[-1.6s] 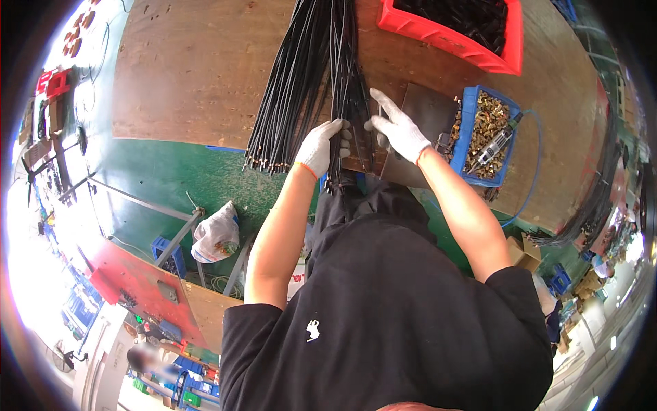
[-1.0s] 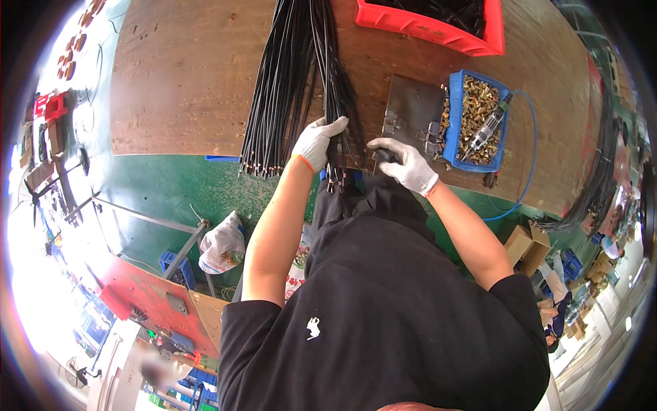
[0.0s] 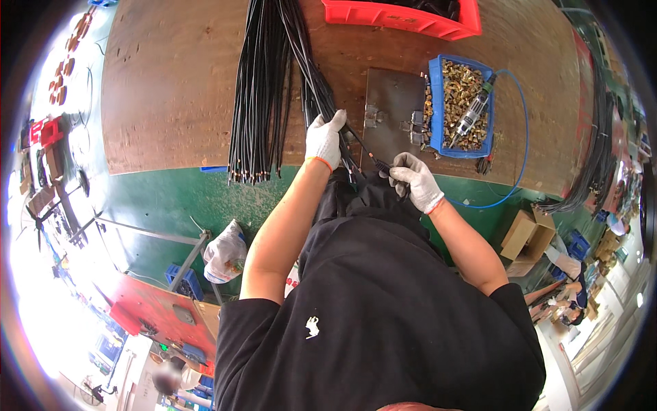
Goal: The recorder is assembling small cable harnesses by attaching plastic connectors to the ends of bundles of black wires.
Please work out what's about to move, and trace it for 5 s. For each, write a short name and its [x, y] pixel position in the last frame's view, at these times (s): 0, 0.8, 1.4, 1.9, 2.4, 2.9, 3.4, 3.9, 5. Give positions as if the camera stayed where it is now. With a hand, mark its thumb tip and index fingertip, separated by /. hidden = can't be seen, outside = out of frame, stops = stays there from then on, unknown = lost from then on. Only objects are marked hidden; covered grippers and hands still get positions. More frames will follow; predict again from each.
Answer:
few black plastic connector sleeves: [391, 174] [335, 104] [320, 80] [329, 104] [362, 151] [374, 177] [365, 175] [313, 94] hidden
left hand: [343, 111]/[341, 114] [322, 130]/[320, 133] [317, 110]/[316, 114] [325, 109]/[328, 107] [325, 111]/[326, 110] [333, 110]/[331, 109] [338, 110]/[335, 110] [304, 113]/[311, 119] [294, 116]/[279, 110]
right hand: [393, 170]/[396, 167] [328, 111]/[340, 109] [313, 84]/[323, 80] [333, 85]/[326, 84] [354, 155]/[354, 143] [368, 189]/[367, 173] [358, 171]/[357, 163] [309, 87]/[318, 79] [349, 106]/[353, 101]

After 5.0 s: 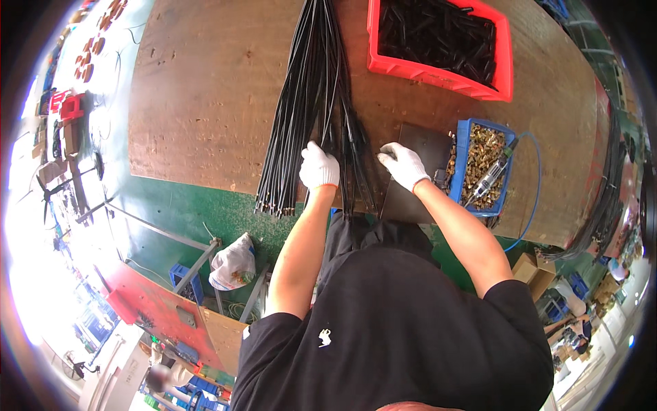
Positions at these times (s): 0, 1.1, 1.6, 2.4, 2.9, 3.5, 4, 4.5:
tied bundle of black cables: [316, 90] [318, 59] [311, 64] [315, 59] [321, 65] [316, 70] stops
handful of black plastic connector sleeves: hidden hidden hidden [493, 37] [403, 121] [407, 140] [384, 145] [361, 142]
left hand: [326, 155]/[312, 147] [324, 147]/[316, 147] [320, 154]/[321, 152] [318, 149]/[319, 152] [338, 136]/[343, 147] [361, 155]/[360, 151] [364, 154]/[364, 147] [350, 163]/[349, 153]
right hand: [380, 156]/[384, 150] [474, 66]/[487, 55] [449, 77]/[450, 51] [484, 41]/[485, 34] [396, 131]/[393, 112] [397, 136]/[411, 128] [369, 144]/[383, 136] [344, 153]/[354, 143]

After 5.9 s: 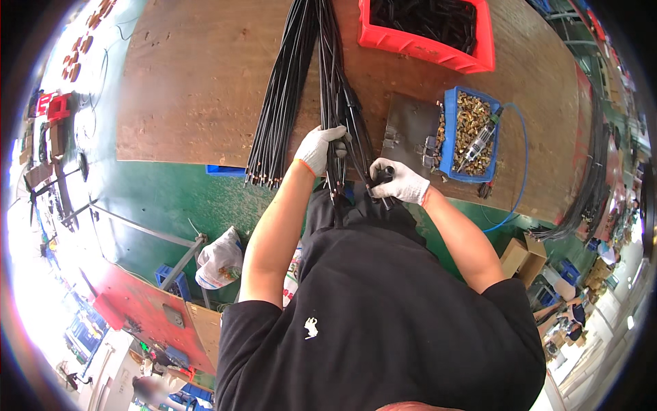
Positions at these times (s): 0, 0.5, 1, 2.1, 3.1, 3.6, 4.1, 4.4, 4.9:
handful of black plastic connector sleeves: [384, 177] [394, 190] [380, 167] [361, 118] [388, 191] [382, 178] [354, 93] [355, 108] [359, 137]
left hand: [344, 130]/[344, 132] [346, 130]/[346, 132] [353, 132]/[353, 135] [338, 132]/[341, 132] [340, 129]/[339, 133] [346, 132]/[344, 132] [322, 129]/[325, 139] [340, 132]/[338, 132] [325, 128]/[330, 132]
right hand: [373, 195]/[374, 180] [384, 212]/[383, 195] [367, 188]/[369, 174] [344, 127]/[350, 120] [381, 206]/[378, 196] [370, 194]/[372, 183] [334, 97]/[345, 99] [333, 106]/[345, 112] [337, 149]/[344, 147]

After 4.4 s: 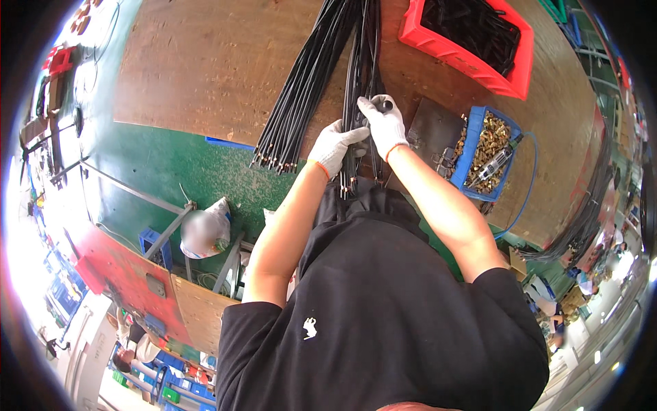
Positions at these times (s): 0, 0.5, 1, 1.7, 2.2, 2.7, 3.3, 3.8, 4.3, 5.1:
handful of black plastic connector sleeves: [383, 106] [383, 137] [391, 166] [400, 190] [361, 102] [363, 118] [377, 155] [378, 187] [378, 186] [369, 109]
left hand: [365, 128]/[361, 127] [349, 121]/[352, 125] [351, 125]/[349, 126] [361, 127]/[358, 129] [339, 117]/[341, 126] [353, 124]/[352, 124] [343, 123]/[348, 124] [354, 126]/[353, 130] [363, 126]/[360, 128] [334, 121]/[342, 129]
right hand: [361, 99]/[371, 108] [358, 145]/[366, 144] [368, 176]/[377, 170] [379, 202]/[384, 195] [347, 108]/[354, 109] [369, 127]/[363, 111] [368, 128]/[370, 132] [369, 197]/[370, 185] [366, 197]/[372, 183] [363, 90]/[368, 83]

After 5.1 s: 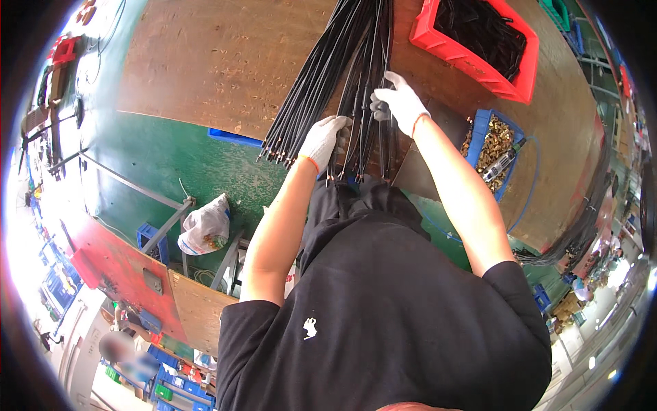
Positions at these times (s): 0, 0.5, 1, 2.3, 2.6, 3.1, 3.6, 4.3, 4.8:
handful of black plastic connector sleeves: [380, 107] [387, 157] [399, 185] [366, 98] [372, 115] [390, 164] [407, 180] [362, 112] hidden
left hand: [344, 117]/[352, 125] [362, 126]/[367, 128] [368, 122]/[368, 131] [338, 117]/[344, 126] [357, 121]/[361, 127] [371, 118]/[374, 126] [372, 115]/[375, 120] [363, 131]/[368, 132] [321, 116]/[311, 102]
right hand: [375, 88]/[379, 82] [385, 150]/[378, 148] [393, 195]/[389, 178] [363, 86]/[362, 88] [382, 107]/[381, 100] [386, 171]/[381, 158] [401, 192]/[397, 175] [356, 115]/[363, 105] [386, 106]/[392, 101]

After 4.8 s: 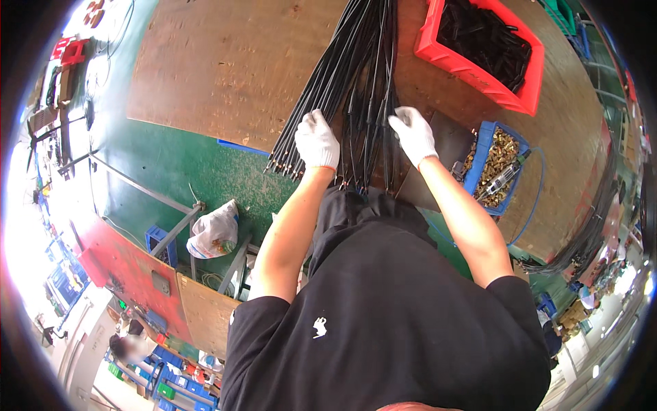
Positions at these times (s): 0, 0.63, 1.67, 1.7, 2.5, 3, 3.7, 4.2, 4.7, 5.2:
tied bundle of black cables: [354, 70] [357, 67] [363, 53] [364, 52] [364, 44] [364, 53] [360, 38] [347, 34] [343, 35] [339, 36]
left hand: [327, 129]/[318, 115] [328, 119]/[322, 115] [325, 122]/[322, 119] [327, 124]/[325, 120] [332, 117]/[325, 116] [339, 117]/[340, 124] [335, 125]/[336, 119] [323, 133]/[325, 127] stops
right hand: [391, 119]/[397, 113] [416, 143]/[416, 139] [419, 155]/[418, 153] [418, 157]/[417, 154] [400, 154]/[398, 152] [404, 162]/[402, 159] [475, 122]/[480, 116] [502, 64]/[510, 39] [501, 67]/[506, 37] [487, 35]/[507, 59]

